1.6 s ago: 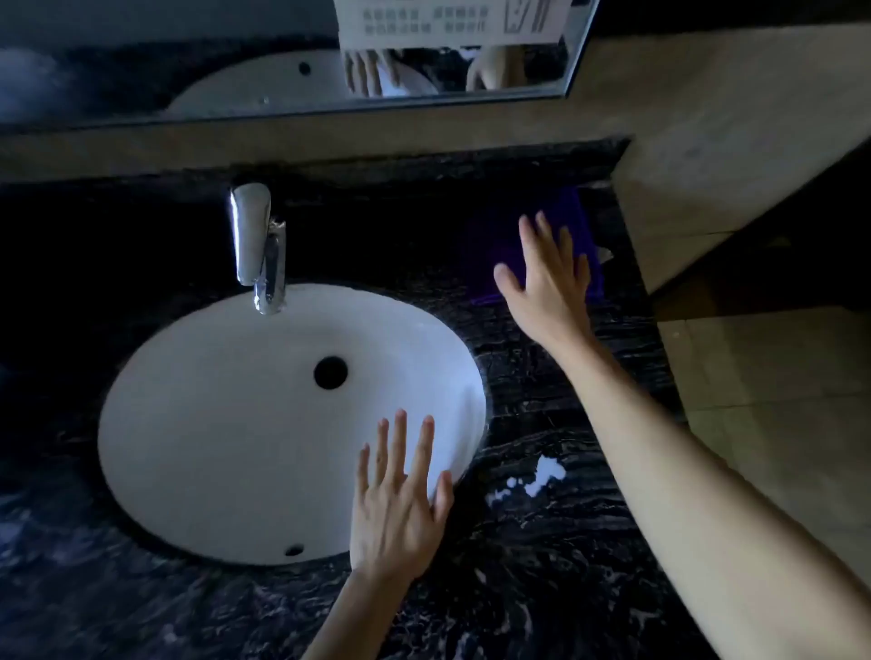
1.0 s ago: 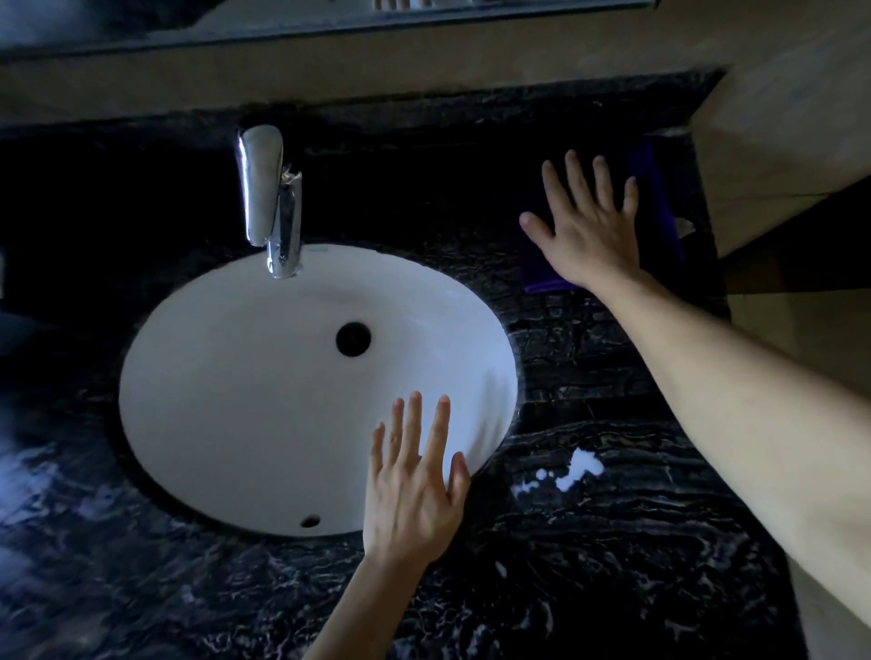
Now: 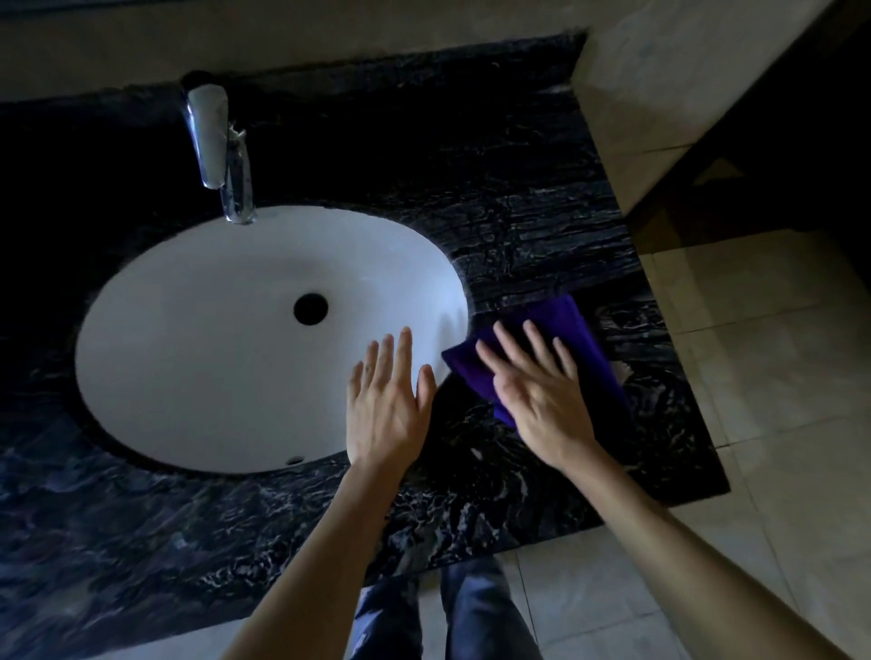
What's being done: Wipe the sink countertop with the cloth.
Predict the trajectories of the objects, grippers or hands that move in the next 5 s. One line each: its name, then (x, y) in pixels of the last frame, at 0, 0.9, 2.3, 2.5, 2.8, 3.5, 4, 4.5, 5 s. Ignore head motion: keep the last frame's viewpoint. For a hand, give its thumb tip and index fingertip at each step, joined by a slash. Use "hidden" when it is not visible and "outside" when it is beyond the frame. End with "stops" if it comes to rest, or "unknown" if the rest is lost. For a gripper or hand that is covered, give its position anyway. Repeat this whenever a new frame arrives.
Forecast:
purple cloth: (540, 374) (561, 358) (453, 473) (295, 530) (442, 485) (323, 525) (424, 495) (456, 473) (313, 527)
left hand: (425, 368)/(401, 329) (411, 386)/(393, 353) (195, 487)/(193, 461) (184, 490)/(190, 468) (182, 490)/(187, 471) (178, 485)/(187, 474) (172, 487)/(185, 469) stops
right hand: (501, 368)/(479, 340) (504, 350)/(518, 304) (392, 462)/(420, 408) (228, 543)/(251, 474) (388, 459)/(422, 410) (263, 510)/(290, 454) (369, 472)/(401, 421) (405, 450)/(428, 402) (255, 532)/(260, 474)

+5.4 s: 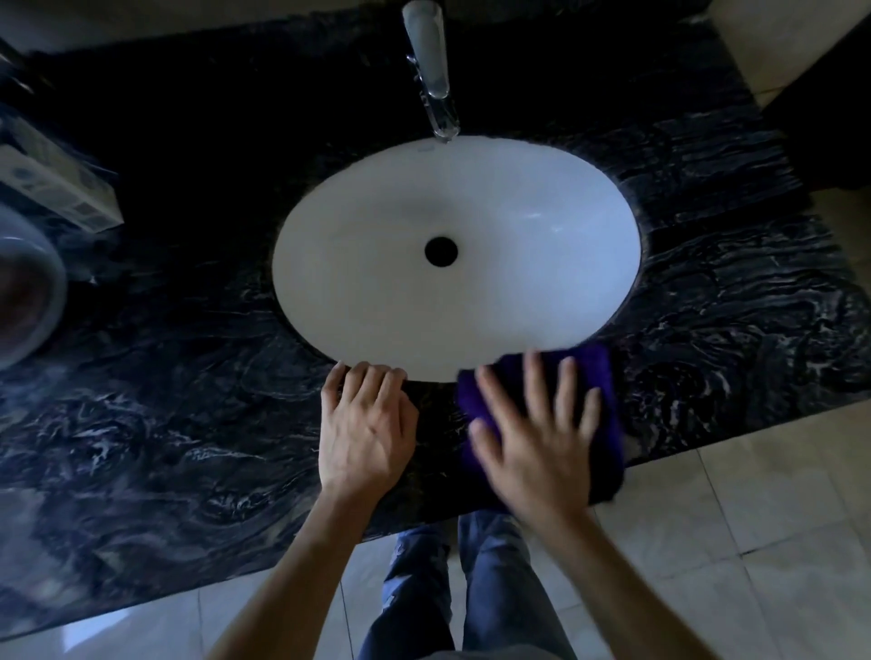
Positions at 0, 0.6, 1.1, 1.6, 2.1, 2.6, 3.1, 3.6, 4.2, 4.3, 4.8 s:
purple cloth: (542, 426) (533, 430) (623, 391) (351, 413) (246, 485) (362, 427) (138, 464) (276, 448) (181, 370) (183, 357) (184, 309)
left hand: (396, 395)/(395, 383) (396, 394)/(395, 382) (395, 393)/(396, 380) (178, 479)/(149, 445) (101, 504)/(95, 470) (98, 506)/(80, 484) (62, 517)/(40, 491) (92, 502)/(66, 487) (244, 444)/(235, 423) (249, 431)/(237, 411) (259, 420)/(224, 393)
right hand: (481, 423)/(490, 371) (474, 430)/(481, 378) (564, 371)/(578, 330) (293, 438)/(265, 389) (200, 578)/(150, 532) (320, 455)/(296, 406) (86, 525)/(55, 498) (226, 488)/(192, 434) (170, 440)/(107, 419) (174, 406)/(112, 397) (165, 354)/(120, 343)

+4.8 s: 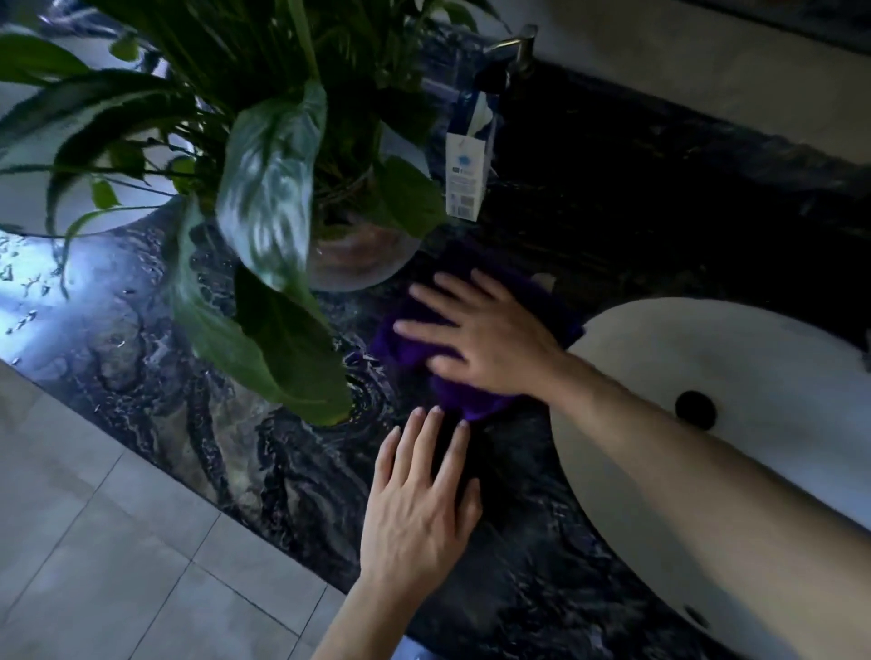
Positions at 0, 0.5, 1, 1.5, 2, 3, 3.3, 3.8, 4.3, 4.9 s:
purple cloth: (474, 331) (499, 346) (466, 351) (660, 245) (615, 218) (754, 274) (637, 253) (645, 256) (668, 254) (695, 256)
left hand: (467, 479)/(453, 426) (468, 480)/(452, 427) (470, 481)/(451, 431) (490, 402)/(475, 361) (554, 281)/(520, 242) (554, 281)/(522, 246) (545, 279)/(519, 246) (551, 279)/(521, 246) (547, 278)/(522, 244) (550, 265)/(523, 233)
right hand: (435, 358)/(407, 320) (459, 375)/(434, 329) (419, 388)/(390, 348) (609, 227)/(609, 188) (555, 210)/(557, 171) (705, 241)/(732, 212) (573, 233)/(572, 194) (577, 231)/(587, 192) (605, 221)/(622, 182) (636, 226)/(656, 188)

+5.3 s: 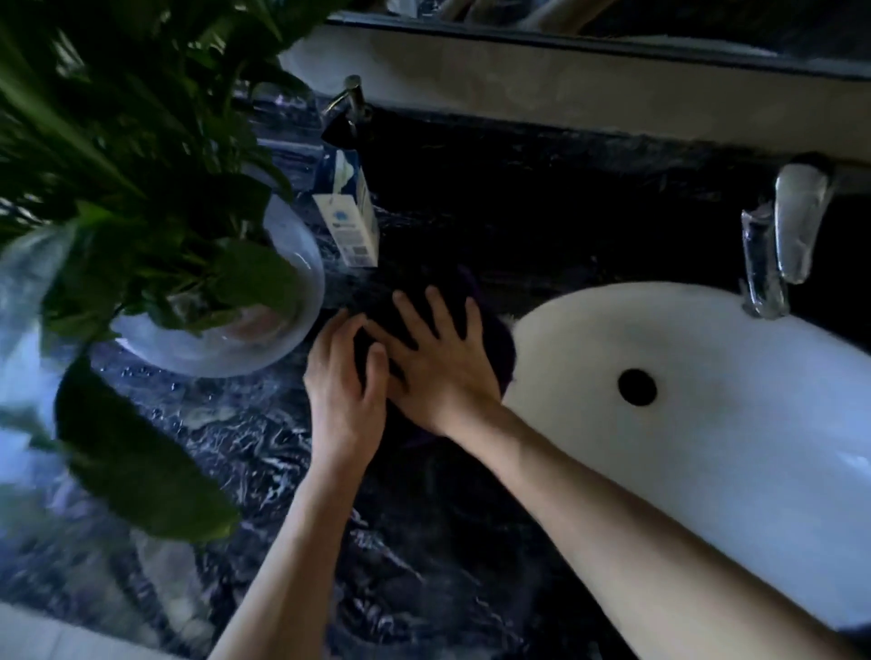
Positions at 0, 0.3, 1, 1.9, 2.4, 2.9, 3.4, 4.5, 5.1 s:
purple cloth: (435, 357) (453, 528) outside outside outside outside outside outside outside
left hand: (372, 345)/(360, 318) (406, 436)/(392, 395) (713, 644)/(674, 587) outside outside outside outside outside outside
right hand: (379, 370)/(372, 320) (381, 556)/(378, 481) outside/(730, 630) outside outside outside outside outside outside

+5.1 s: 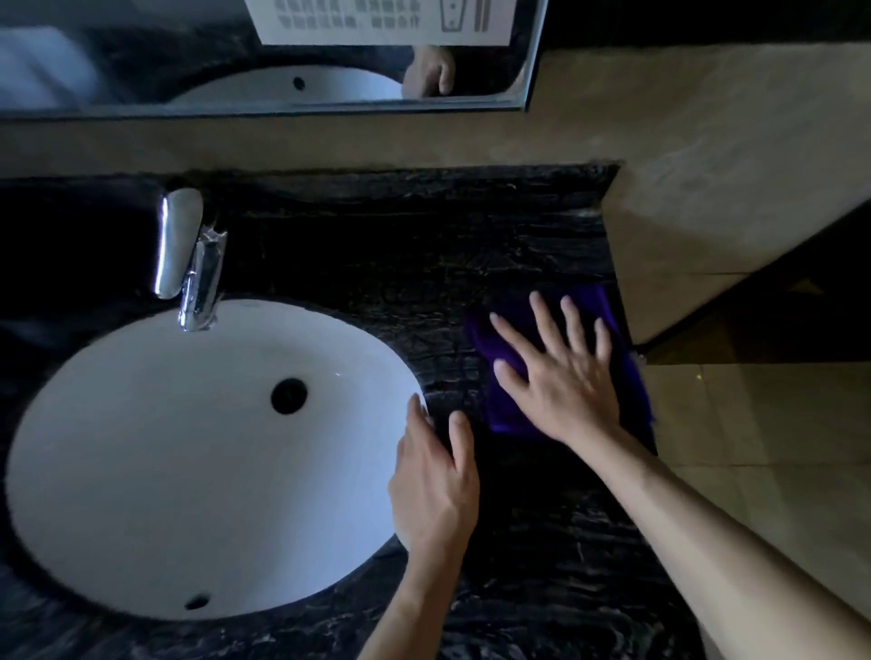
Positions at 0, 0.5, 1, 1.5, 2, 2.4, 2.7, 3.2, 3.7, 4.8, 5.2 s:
purple cloth: (558, 363) (553, 451) (571, 425) (563, 267) (489, 378) (468, 370) (367, 294) (493, 278) (347, 296) (404, 274) (541, 265)
left hand: (456, 413)/(417, 386) (462, 412)/(413, 386) (476, 412)/(413, 381) (477, 409)/(411, 379) (237, 387)/(234, 368) (177, 266)/(162, 234) (175, 267)/(159, 232) stops
right hand: (499, 368)/(498, 318) (491, 473)/(481, 411) (514, 431)/(520, 376) (516, 250)/(529, 220) (441, 384)/(448, 333) (427, 354)/(451, 310) (317, 279)/(340, 245) (454, 264)/(474, 232) (297, 306)/(305, 269) (366, 264)/(371, 240) (499, 242)/(529, 224)

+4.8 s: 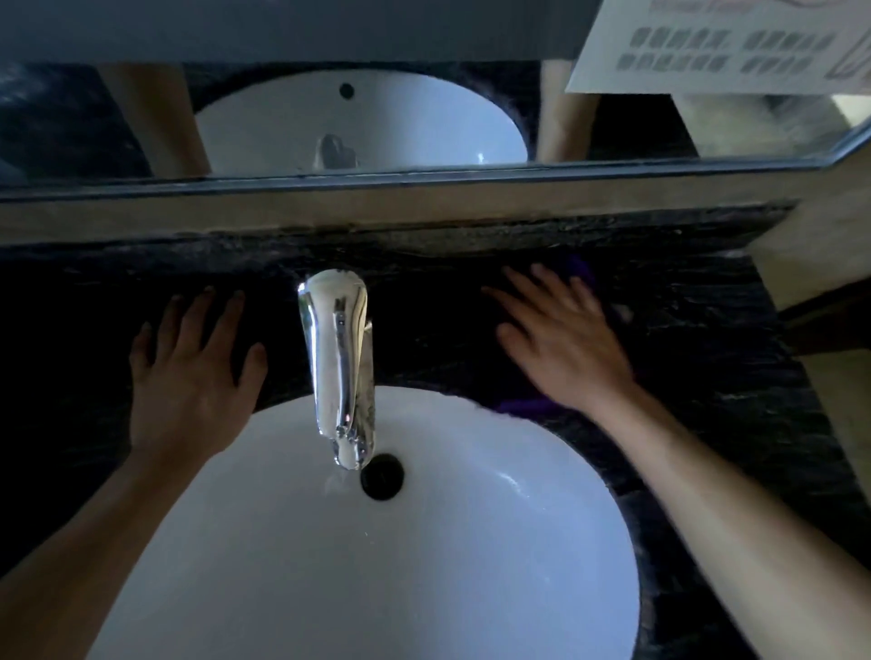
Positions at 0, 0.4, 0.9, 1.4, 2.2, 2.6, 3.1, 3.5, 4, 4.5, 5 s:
purple cloth: (551, 340) (706, 321) (540, 339) (737, 333) (744, 339) (638, 400) (765, 406) (688, 514) outside (864, 616) outside
left hand: (253, 349)/(228, 299) (258, 345)/(226, 297) (256, 344)/(230, 303) (249, 345)/(229, 302) (251, 343)/(227, 310) (254, 344)/(231, 307) (323, 466)/(304, 435) outside/(640, 638) outside outside (537, 657)/outside
right hand: (505, 331)/(494, 296) (655, 295)/(672, 269) (494, 339)/(476, 302) (697, 311)/(703, 275) (699, 318)/(704, 281) (570, 399)/(573, 342) (724, 385)/(730, 340) (623, 526)/(603, 457) outside (797, 612)/(784, 536) outside

